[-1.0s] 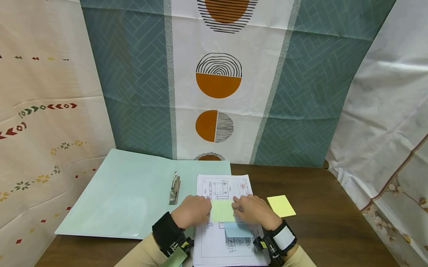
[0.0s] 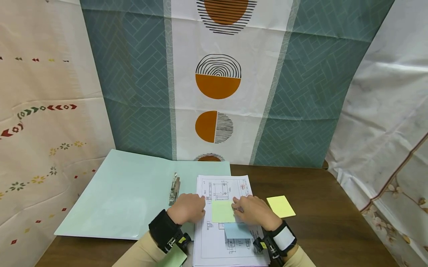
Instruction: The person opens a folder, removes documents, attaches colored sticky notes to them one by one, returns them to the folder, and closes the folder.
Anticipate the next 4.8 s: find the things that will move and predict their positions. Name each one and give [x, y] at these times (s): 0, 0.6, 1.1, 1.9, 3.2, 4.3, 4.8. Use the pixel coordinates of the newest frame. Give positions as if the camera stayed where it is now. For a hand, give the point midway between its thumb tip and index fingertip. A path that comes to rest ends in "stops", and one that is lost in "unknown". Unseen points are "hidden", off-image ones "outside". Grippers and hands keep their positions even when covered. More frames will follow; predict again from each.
left hand: [201, 209] [212, 185] [212, 186] [209, 182] stops
right hand: [231, 210] [231, 210] [231, 208] [270, 184] [272, 209] stops

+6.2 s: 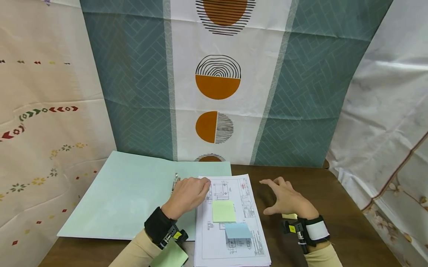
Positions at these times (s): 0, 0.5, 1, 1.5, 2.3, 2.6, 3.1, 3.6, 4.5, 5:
yellow sticky note pad: [289, 215] [290, 210] [302, 211] stops
technical drawing sheet: [229, 219] [229, 219] [229, 219] [229, 219] [229, 219] [229, 220] [229, 219] [231, 219] [228, 214] [246, 206]
left hand: [205, 187] [204, 187] [204, 186] [203, 185] [203, 186] [200, 196] [200, 204] stops
right hand: [262, 199] [279, 210] [281, 194] [252, 186] [241, 203] [241, 203] [240, 203] [238, 204] [246, 194] [264, 186]

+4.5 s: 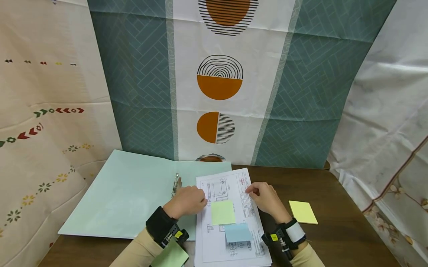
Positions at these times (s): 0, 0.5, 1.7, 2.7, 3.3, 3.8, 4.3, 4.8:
technical drawing sheet: [229, 214] [247, 206] [266, 205] [266, 209] stops
right hand: [247, 194] [265, 186] [288, 180] [301, 197] [299, 208] [299, 210] [303, 212] [302, 211]

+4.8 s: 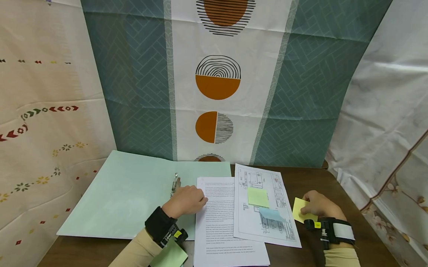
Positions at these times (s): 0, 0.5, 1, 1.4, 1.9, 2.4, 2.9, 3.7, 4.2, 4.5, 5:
yellow sticky note pad: [304, 210] [307, 183] [311, 175] [308, 169] [284, 170] [259, 176] [241, 185] [232, 194] [227, 186] [225, 184] [233, 182]
left hand: [200, 203] [199, 204] [199, 204] [199, 203] [211, 195] [218, 187] [223, 188] [222, 193] [216, 186] [214, 184] [217, 180]
right hand: [301, 210] [308, 180] [312, 172] [308, 167] [283, 168] [259, 174] [243, 188] [233, 197] [235, 186] [234, 188] [240, 185]

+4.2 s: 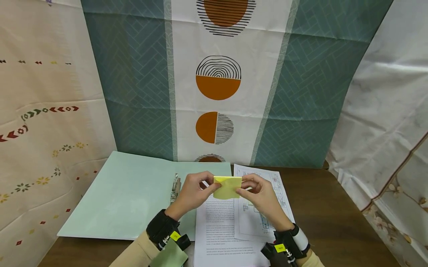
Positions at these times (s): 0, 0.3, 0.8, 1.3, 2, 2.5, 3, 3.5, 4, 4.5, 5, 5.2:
yellow sticky note pad: [227, 187] [225, 185] [233, 182] [229, 184] [225, 188] [214, 173] [222, 183] [225, 192] [227, 193] [223, 185] stops
left hand: [217, 187] [214, 185] [217, 180] [220, 191] [222, 192] [210, 182] [217, 196] [226, 209] [225, 212] [220, 197] [220, 188] [219, 188]
right hand: [235, 187] [234, 188] [241, 186] [236, 190] [231, 194] [239, 180] [229, 188] [222, 199] [223, 200] [235, 187] stops

